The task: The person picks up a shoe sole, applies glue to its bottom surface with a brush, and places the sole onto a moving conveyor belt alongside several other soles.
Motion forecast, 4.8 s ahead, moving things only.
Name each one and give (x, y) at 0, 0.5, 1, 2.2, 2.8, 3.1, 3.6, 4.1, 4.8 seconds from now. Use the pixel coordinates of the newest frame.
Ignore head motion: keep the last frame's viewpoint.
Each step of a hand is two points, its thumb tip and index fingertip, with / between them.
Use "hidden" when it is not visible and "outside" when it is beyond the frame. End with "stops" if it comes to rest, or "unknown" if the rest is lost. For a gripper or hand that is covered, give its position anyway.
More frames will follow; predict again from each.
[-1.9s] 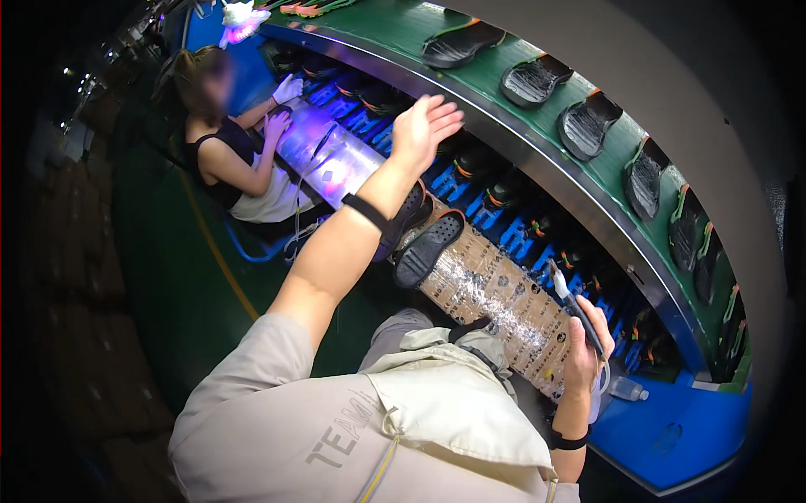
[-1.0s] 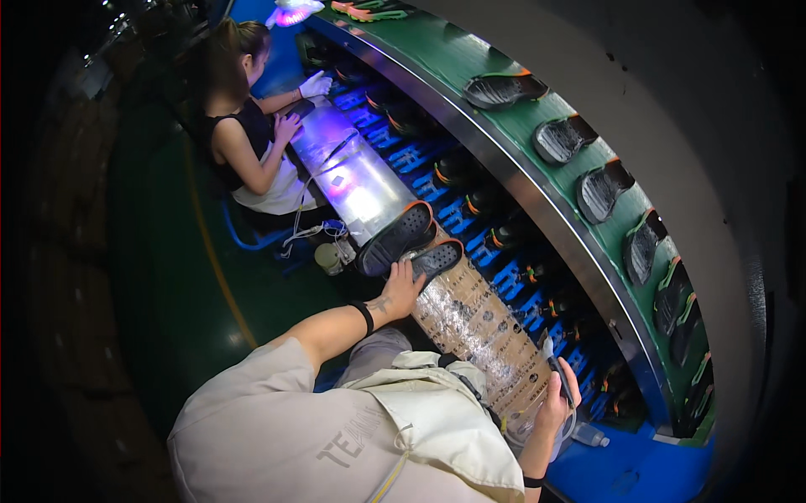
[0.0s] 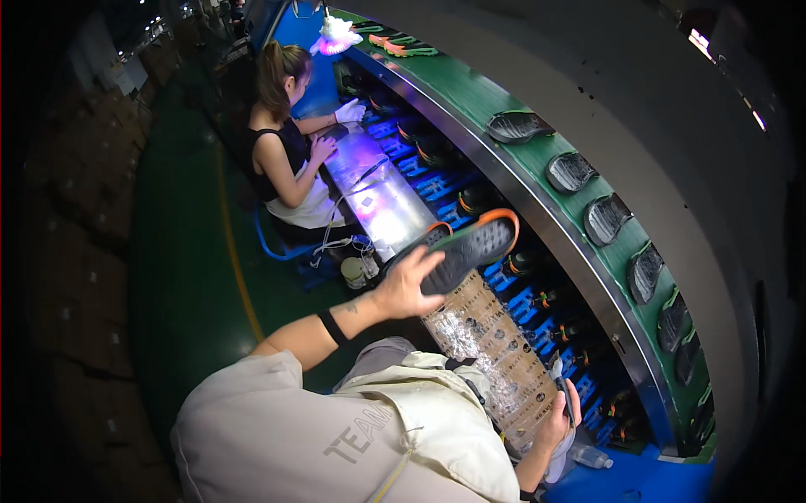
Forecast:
black sole with orange and green trim: (466, 251) (472, 95) hidden hidden (539, 146) stops
black sole with orange and green trim: hidden hidden hidden hidden (525, 316) (536, 347) (533, 351) (536, 343) (539, 350)
glue brush with tube: (564, 391) (552, 382) (543, 370) (559, 390) (580, 396) (581, 355) (578, 339) (553, 399) (569, 376)
left hand: (440, 298)/(443, 254) (468, 112)/(461, 84) (470, 88)/(467, 73) unknown
right hand: (562, 392)/(566, 381) (551, 382)/(556, 374) (540, 368)/(546, 365) (555, 385)/(563, 377) (578, 397)/(580, 386) (577, 355)/(579, 344) (573, 336)/(576, 326) (547, 399)/(552, 386) (556, 382)/(563, 367)

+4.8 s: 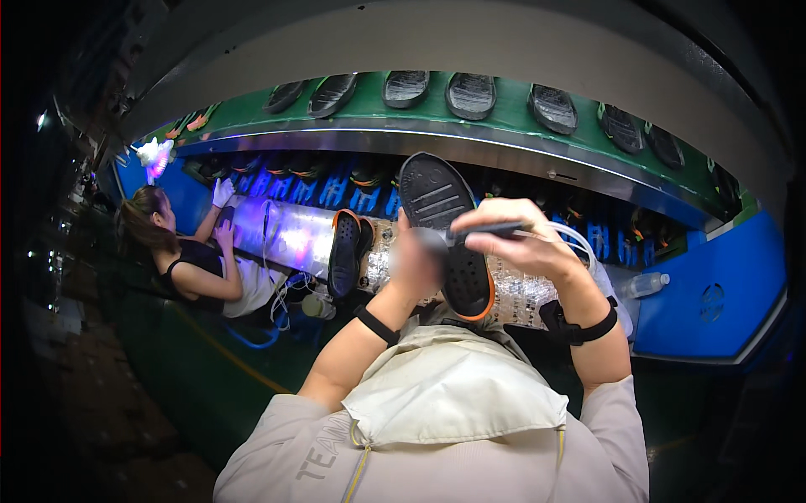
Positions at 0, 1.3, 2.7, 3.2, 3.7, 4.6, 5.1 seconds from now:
black sole with orange and green trim: (448, 233) (403, 153) (393, 199) (413, 278) (429, 239) (409, 217) (400, 211)
glue brush with tube: (474, 231) (454, 262) (466, 231) (469, 248) (439, 192) (403, 206) (398, 221)
left hand: (398, 202)/(451, 192) (342, 124)/(426, 112) (350, 176)/(390, 168) (387, 274)/(422, 279) (400, 242)/(439, 231) (376, 225)/(423, 206) (366, 221)/(410, 199)
right hand: (466, 248)/(457, 229) (449, 270)/(431, 249) (463, 240)/(455, 228) (463, 250)/(462, 247) (422, 193)/(425, 183) (401, 215)/(392, 189) (396, 228)/(381, 210)

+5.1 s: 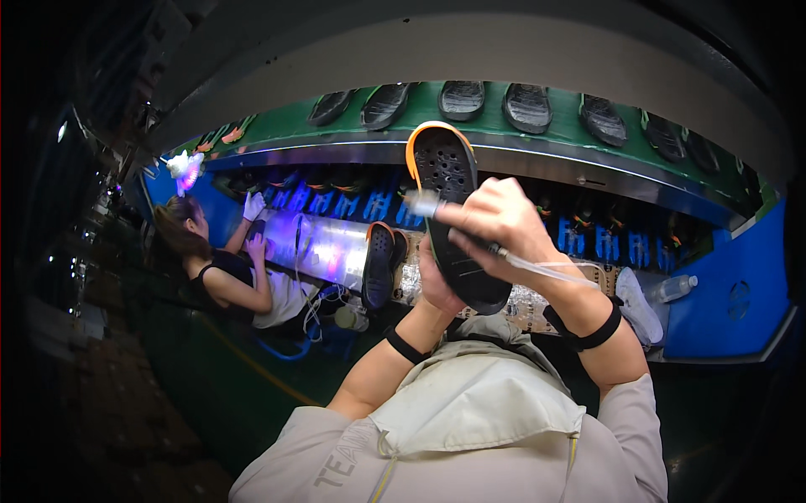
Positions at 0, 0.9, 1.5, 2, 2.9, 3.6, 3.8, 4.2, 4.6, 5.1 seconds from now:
black sole with orange and green trim: (456, 220) (415, 182) (430, 168) (489, 171) (478, 222) (464, 231) (452, 234) (452, 263) stops
glue brush with tube: (463, 226) (482, 295) (506, 275) (518, 278) (528, 197) (483, 254) (491, 280) (555, 267) (576, 279) (579, 279)
left hand: (421, 230)/(466, 208) (384, 203)/(459, 184) (388, 179)/(465, 169) (443, 165)/(488, 172) (445, 214)/(486, 216) (433, 232)/(471, 229) (432, 234)/(467, 229) (430, 262)/(452, 263) (390, 120)/(412, 107) (355, 63)/(378, 53)
right hand: (460, 234)/(448, 215) (476, 300)/(455, 282) (502, 288)/(483, 267) (512, 286)/(492, 266) (524, 215)/(519, 191) (480, 266)/(471, 243) (486, 289)/(476, 271) (550, 271)/(545, 254) (571, 284)/(569, 271) (573, 285)/(571, 271)

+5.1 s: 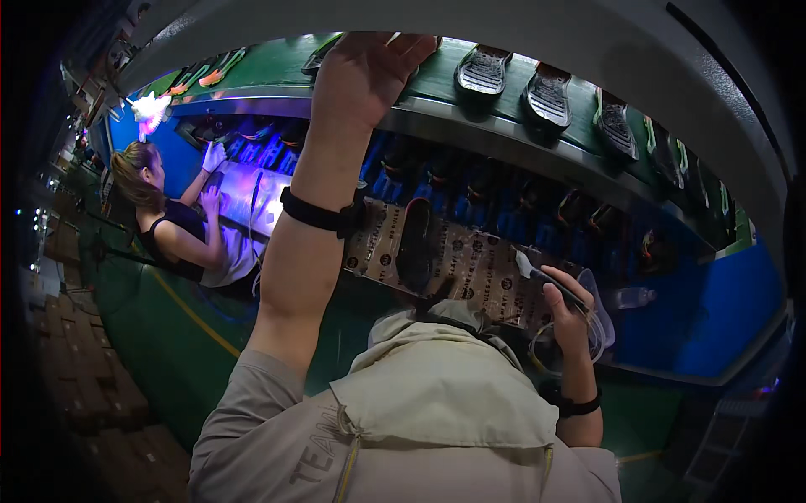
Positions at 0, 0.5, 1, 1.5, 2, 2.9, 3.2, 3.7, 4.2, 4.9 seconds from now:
black sole with orange and green trim: (416, 244) (416, 244) (416, 244) (416, 244) (427, 241) (417, 247) (417, 247) (417, 247) (430, 235) (283, 69)
glue brush with tube: (550, 280) (544, 281) (545, 282) (555, 288) (561, 285) (551, 283) (553, 284) (558, 286) (564, 278) (540, 256)
left hand: (360, 10)/(390, 4) (354, 15)/(373, 14) (356, 17)/(387, 4) (421, 129)/(433, 115) (439, 277)/(417, 246) (373, 7)/outside (380, 1)/outside (417, 114)/(426, 93) (434, 277)/(419, 244) (291, 89)/(274, 63)
right hand: (544, 286)/(543, 271) (536, 285)/(536, 270) (539, 293)/(540, 276) (551, 293)/(550, 279) (558, 288)/(556, 275) (546, 289)/(546, 276) (547, 290)/(547, 276) (552, 290)/(552, 278) (558, 281)/(557, 270) (534, 258)/(535, 250)

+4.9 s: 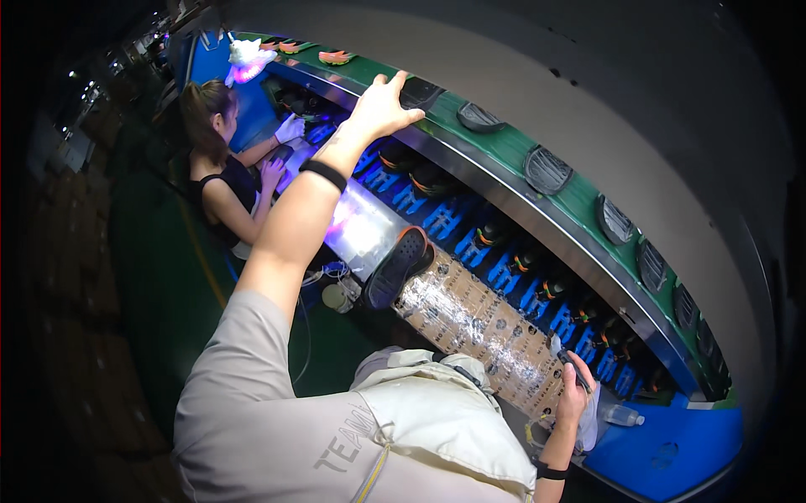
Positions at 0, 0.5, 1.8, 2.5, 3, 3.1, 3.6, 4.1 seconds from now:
black sole with orange and green trim: (418, 94) hidden (455, 102) stops
black sole with orange and green trim: hidden hidden (437, 246) (535, 323) (537, 308) (540, 315) (534, 334) (525, 317)
glue brush with tube: (570, 365) (565, 343) (589, 353) (582, 311) (558, 371) (574, 358) (589, 318) (555, 346)
left hand: (415, 117)/(406, 79) (384, 85)/(377, 68) (442, 256)/(453, 247) (510, 284)/(552, 294) (519, 270)/(557, 288) (520, 274)/(561, 292) (516, 293)/(555, 305) (499, 275)/(542, 286)
right hand: (565, 365)/(568, 357) (563, 344)/(567, 337) (589, 356)/(588, 345) (579, 311)/(578, 299) (555, 368)/(555, 353) (569, 359)/(568, 345) (588, 325)/(583, 309) (554, 349)/(552, 330)

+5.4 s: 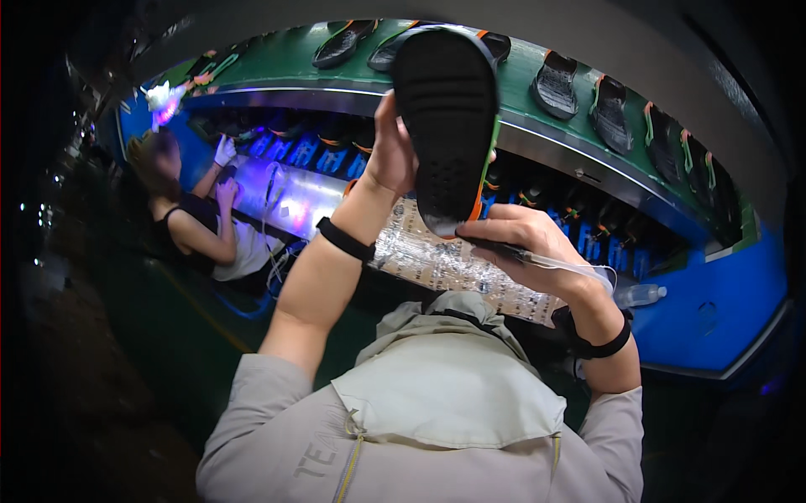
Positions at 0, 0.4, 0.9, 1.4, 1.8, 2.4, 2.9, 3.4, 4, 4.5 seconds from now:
black sole with orange and green trim: (447, 128) (516, 163) (500, 170) (409, 265) (434, 232) (452, 189) (450, 192) (439, 185) (402, 155) (371, 135)
glue brush with tube: (491, 244) (516, 233) (494, 247) (538, 226) (491, 207) (481, 236) (464, 175) (461, 180) (438, 230) (439, 238)
left hand: (385, 86)/(473, 96) (528, 113)/(528, 150) (519, 120)/(509, 159) (377, 232)/(411, 254) (411, 232)/(443, 228) (427, 195)/(468, 188) (415, 190)/(462, 177) (398, 186)/(447, 170) (361, 175)/(422, 155) (333, 156)/(418, 140)
right hand: (478, 249)/(467, 224) (499, 249)/(482, 226) (489, 255)/(472, 236) (531, 229)/(528, 221) (479, 208)/(478, 204) (470, 235)/(471, 224) (455, 179)/(456, 151) (444, 193)/(439, 170) (435, 235)/(421, 213) (434, 251)/(415, 230)

